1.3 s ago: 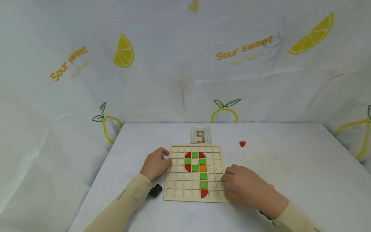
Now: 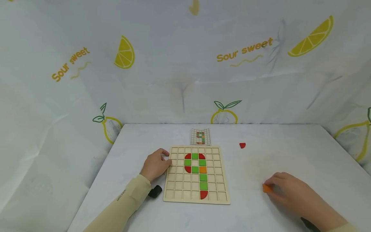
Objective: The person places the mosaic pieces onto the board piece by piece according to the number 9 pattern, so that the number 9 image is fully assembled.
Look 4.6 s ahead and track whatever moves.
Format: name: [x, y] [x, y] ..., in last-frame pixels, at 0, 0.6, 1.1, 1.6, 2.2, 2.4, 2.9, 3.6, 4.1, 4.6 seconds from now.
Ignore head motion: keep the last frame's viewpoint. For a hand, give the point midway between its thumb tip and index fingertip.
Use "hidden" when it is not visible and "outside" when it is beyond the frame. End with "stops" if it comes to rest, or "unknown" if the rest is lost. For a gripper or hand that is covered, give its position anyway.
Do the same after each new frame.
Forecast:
orange square mosaic tile: [267, 188] [244, 182] [213, 181] [195, 190] [195, 193] stops
right hand: [271, 192] [248, 185] [218, 185] [201, 193] [202, 196] [201, 196] [202, 196] [203, 186] [237, 153] [248, 150]

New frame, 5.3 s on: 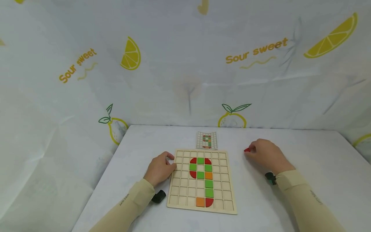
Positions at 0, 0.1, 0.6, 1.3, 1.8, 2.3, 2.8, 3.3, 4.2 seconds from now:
red quarter-circle mosaic tile: [248, 150] [246, 151] [245, 152] [244, 152] [243, 151] [239, 149] [231, 157] [207, 172] [190, 198]
right hand: [254, 155] [251, 156] [250, 156] [253, 158] [252, 157] [246, 155] [236, 162] [215, 177] [198, 202]

